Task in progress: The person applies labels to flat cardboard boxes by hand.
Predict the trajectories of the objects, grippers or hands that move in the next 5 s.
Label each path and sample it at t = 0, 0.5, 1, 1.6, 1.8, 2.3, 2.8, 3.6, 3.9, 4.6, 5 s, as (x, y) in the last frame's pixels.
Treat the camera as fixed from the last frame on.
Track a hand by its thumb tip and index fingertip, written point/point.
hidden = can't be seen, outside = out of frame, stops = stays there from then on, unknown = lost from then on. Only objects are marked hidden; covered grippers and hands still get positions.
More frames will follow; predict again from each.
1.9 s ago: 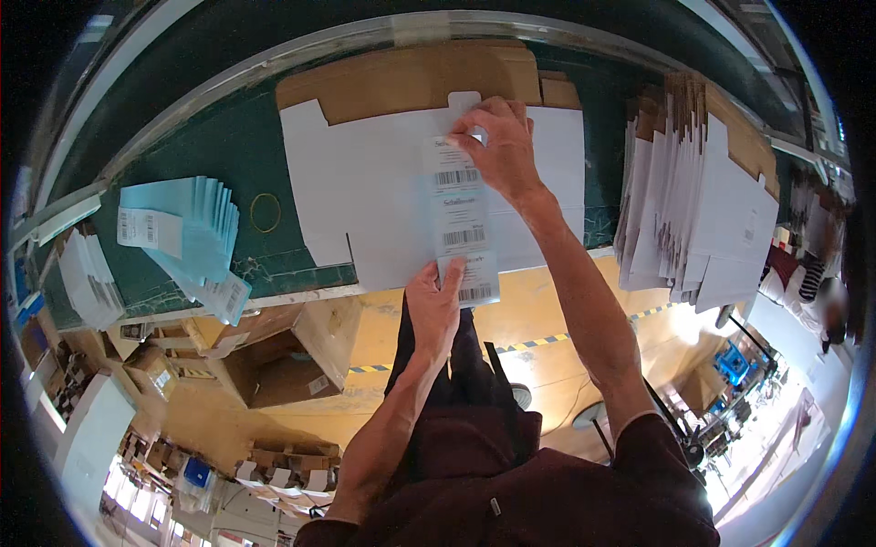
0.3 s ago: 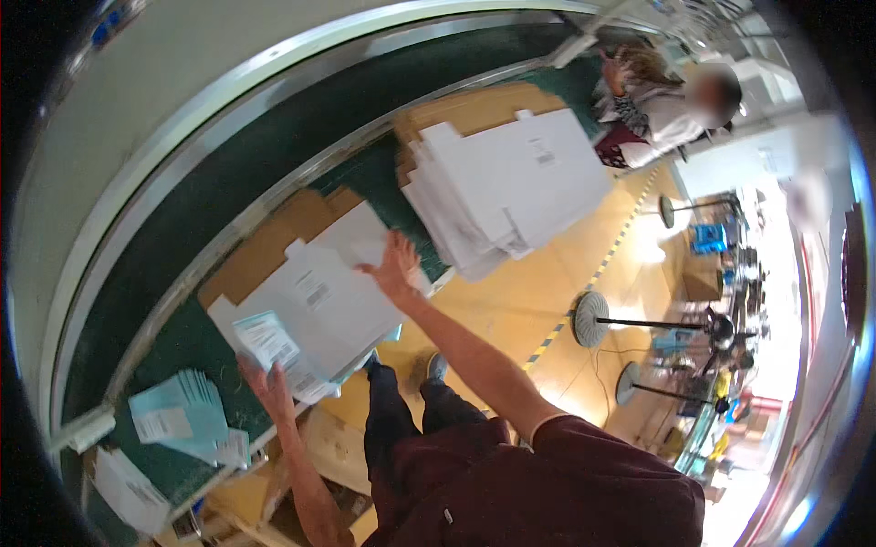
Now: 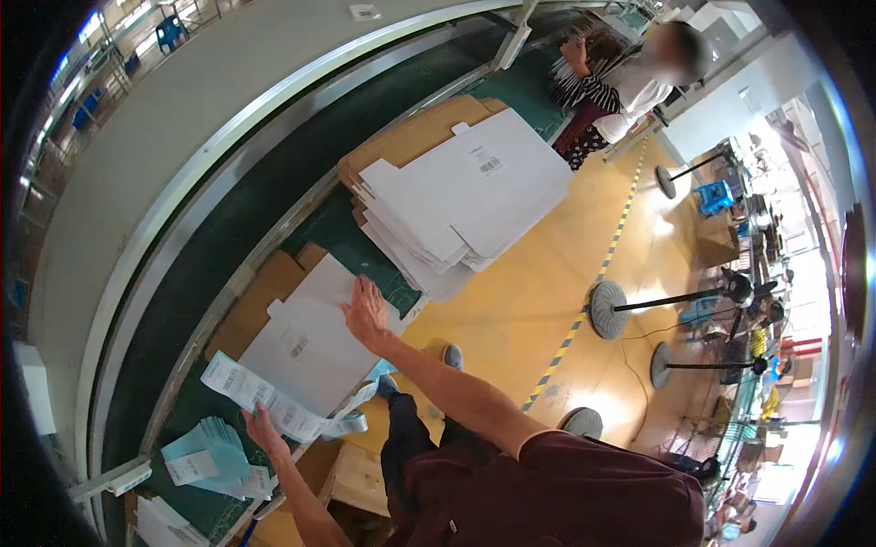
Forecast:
strip of barcode labels on blue backing: (260, 397) (283, 394) (453, 230) (288, 411) (272, 394) (421, 437) (497, 395) (524, 417) (532, 425) (534, 431) (530, 453)
flat white cardboard box: (301, 335) (335, 304) (480, 175) (462, 177) stops
left hand: (258, 406)/(248, 396) (286, 408)/(275, 400) (448, 255)/(421, 238) (279, 419)/(282, 414) (255, 416)/(254, 411) (398, 365)/(396, 351) (466, 426)/(461, 416) (525, 424)/(521, 405) (540, 430)/(539, 418) (541, 440)/(537, 426) (541, 454)/(538, 440)
right hand: (344, 303)/(356, 277) (370, 235)/(378, 222) (527, 145)/(537, 125) (361, 319)/(364, 282) (343, 307)/(361, 270) (387, 332)/(388, 309) (519, 432)/(504, 411) (526, 439)/(517, 423) (528, 441)/(518, 427) (534, 450)/(518, 435) (541, 468)/(530, 447)

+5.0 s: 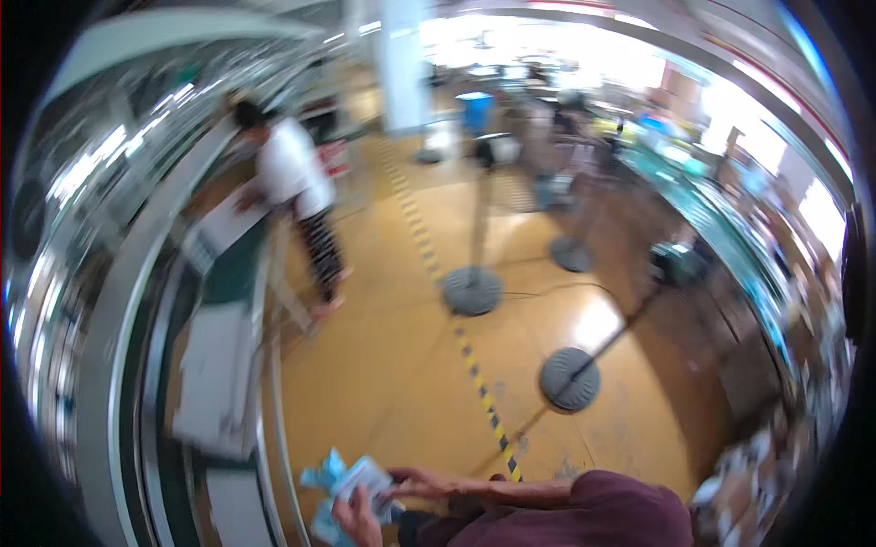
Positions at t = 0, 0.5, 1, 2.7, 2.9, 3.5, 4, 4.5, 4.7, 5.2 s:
strip of barcode labels on blue backing: (361, 491) (352, 495) (304, 525) (274, 522) (313, 508) (248, 501) outside (244, 514) (200, 481) (236, 433)
flat white cardboard box: (235, 509) (235, 509) (235, 509) (235, 509) (235, 509) (235, 509) (236, 512) (224, 432) (199, 392) (213, 363)
left hand: (362, 486)/(360, 477) (349, 503)/(348, 494) (300, 521)/(306, 517) (299, 528)/(310, 525) (327, 528)/(336, 528) (260, 522)/(252, 518) outside (240, 530)/(243, 526) (204, 483)/(207, 479) (204, 420)/(213, 419)
right hand: (387, 495)/(377, 484) (346, 485)/(321, 460) (293, 512)/(279, 508) (239, 515)/(229, 506) (245, 518)/(228, 508) (261, 500)/(239, 491) (240, 483)/(235, 464) (208, 370)/(207, 365) (207, 317)/(207, 299) (416, 450)/(431, 445)

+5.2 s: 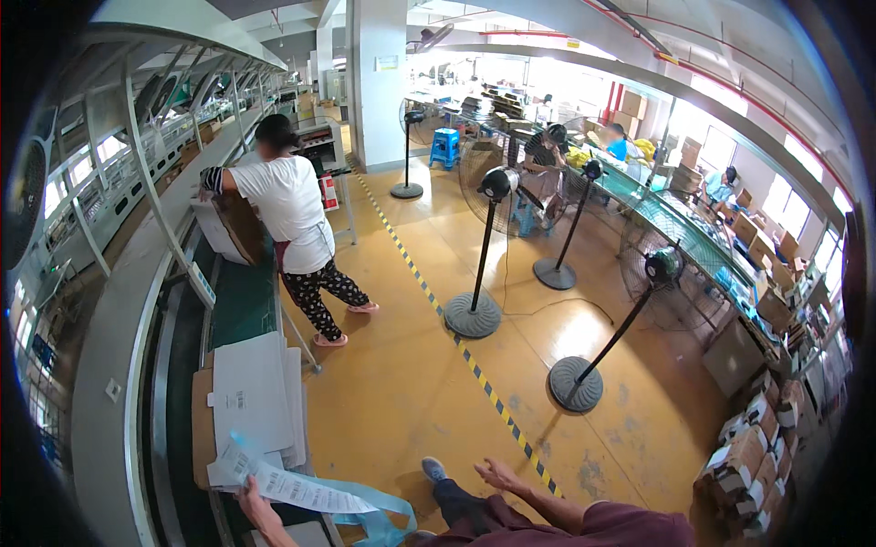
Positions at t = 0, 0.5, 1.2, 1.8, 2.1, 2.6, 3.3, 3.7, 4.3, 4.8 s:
strip of barcode labels on blue backing: (287, 487) (454, 246) (426, 478) (365, 517) (385, 511) (386, 508) outside outside outside outside
left hand: (248, 478)/(254, 476) (442, 109)/(447, 108) (431, 508)/(427, 496) (391, 542)/(329, 531) (362, 524)/(338, 518) (379, 516)/(373, 513) outside outside outside outside
right hand: (474, 465)/(483, 459) (472, 475)/(477, 475) (451, 431)/(430, 453) (386, 511)/(373, 510) (412, 508)/(397, 511) (409, 473)/(396, 470) outside outside outside outside

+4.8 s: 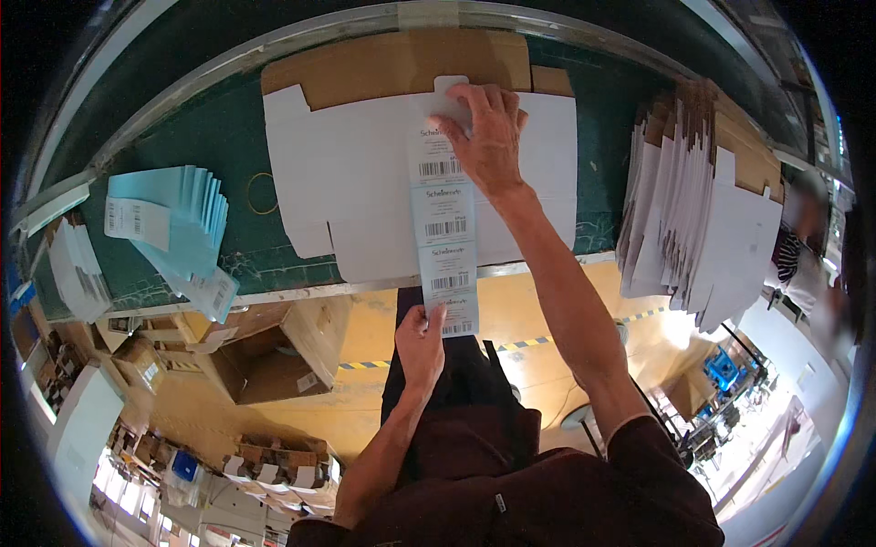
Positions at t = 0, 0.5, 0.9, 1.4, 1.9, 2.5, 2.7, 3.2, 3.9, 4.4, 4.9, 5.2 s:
strip of barcode labels on blue backing: (445, 243) (472, 254) (369, 197) (312, 195) (572, 249) (643, 314) (611, 347) (516, 352) (464, 347) (446, 280) (435, 233) (430, 230)
flat white cardboard box: (413, 161) (413, 161) (425, 153) (413, 146) (703, 243) (734, 223) stops
left hand: (441, 310)/(440, 313) (447, 275)/(445, 242) (352, 197)/(343, 174) (286, 195)/(277, 183) (549, 300)/(538, 258) (622, 344)/(625, 321) (588, 377)/(591, 361) (478, 373)/(462, 332) (452, 335)/(452, 322) (449, 316)/(447, 303) (438, 262)/(441, 257) (431, 284)/(431, 282)
right hand: (428, 135)/(453, 93) (441, 149)/(465, 80) (525, 151)/(578, 139) (537, 161)/(571, 153) (767, 239)/(764, 234) (729, 297)/(721, 244) (667, 308)/(638, 260) (545, 377)/(574, 280) (486, 340)/(487, 327) (455, 204)/(456, 196) (416, 135)/(422, 126) (405, 134)/(420, 116)

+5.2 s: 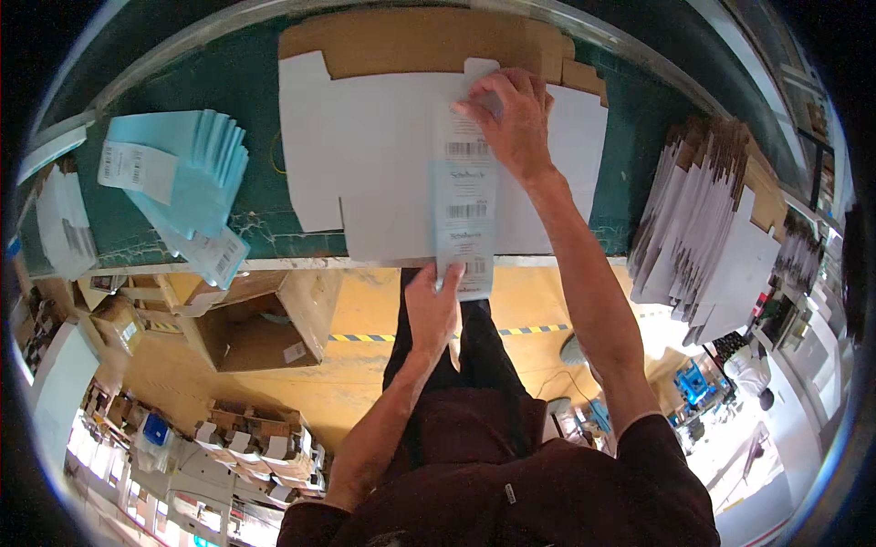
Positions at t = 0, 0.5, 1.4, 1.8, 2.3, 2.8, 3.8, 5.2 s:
strip of barcode labels on blue backing: (465, 212) (527, 227) (360, 151) (318, 201) (684, 261) (647, 360) (467, 309) (461, 211)
flat white cardboard box: (431, 144) (431, 144) (454, 122) (526, 170) (735, 257) (746, 258) stops
left hand: (457, 266)/(454, 263) (475, 263)/(480, 239) (340, 149)/(316, 146) (301, 206)/(282, 179) (678, 264)/(689, 224) (596, 365)/(596, 348) (447, 287)/(448, 280) (454, 253)/(454, 253)
right hand: (456, 110)/(474, 96) (460, 124)/(496, 68) (552, 143)/(579, 147) (639, 201)/(653, 182) (747, 250)/(764, 252) (704, 392)/(699, 340) (490, 290)/(493, 277) (460, 115)/(477, 89)

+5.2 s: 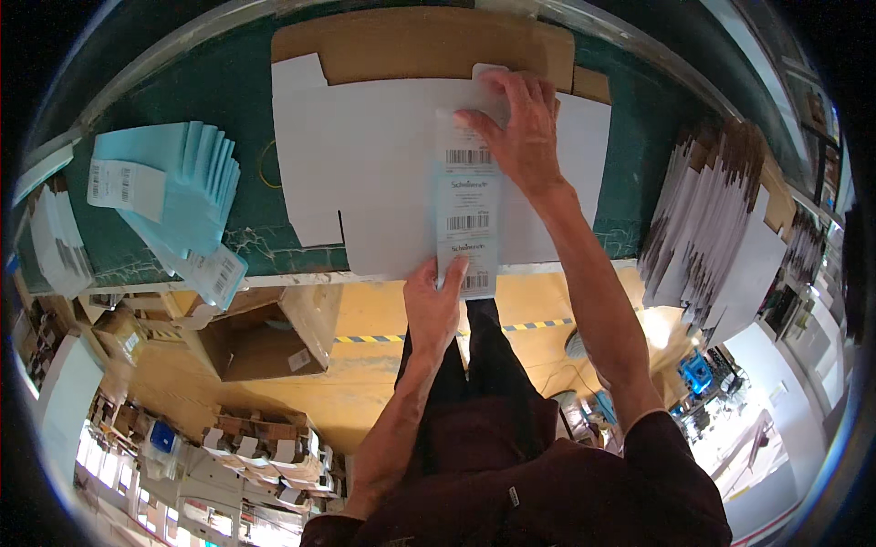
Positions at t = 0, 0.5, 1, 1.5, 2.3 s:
strip of barcode labels on blue backing: (468, 219) (491, 289) (363, 167) (409, 241) (628, 360)
flat white cardboard box: (431, 148) (431, 148) (447, 147) (684, 260) (751, 313)
left hand: (462, 262)/(460, 260) (488, 278)/(489, 267) (355, 181)/(342, 156) (410, 291)/(391, 264) (610, 387)/(609, 370)
right hand: (464, 117)/(482, 90) (471, 131)/(510, 66) (575, 158)/(596, 158) (752, 285)/(764, 268) (652, 390)/(678, 349)

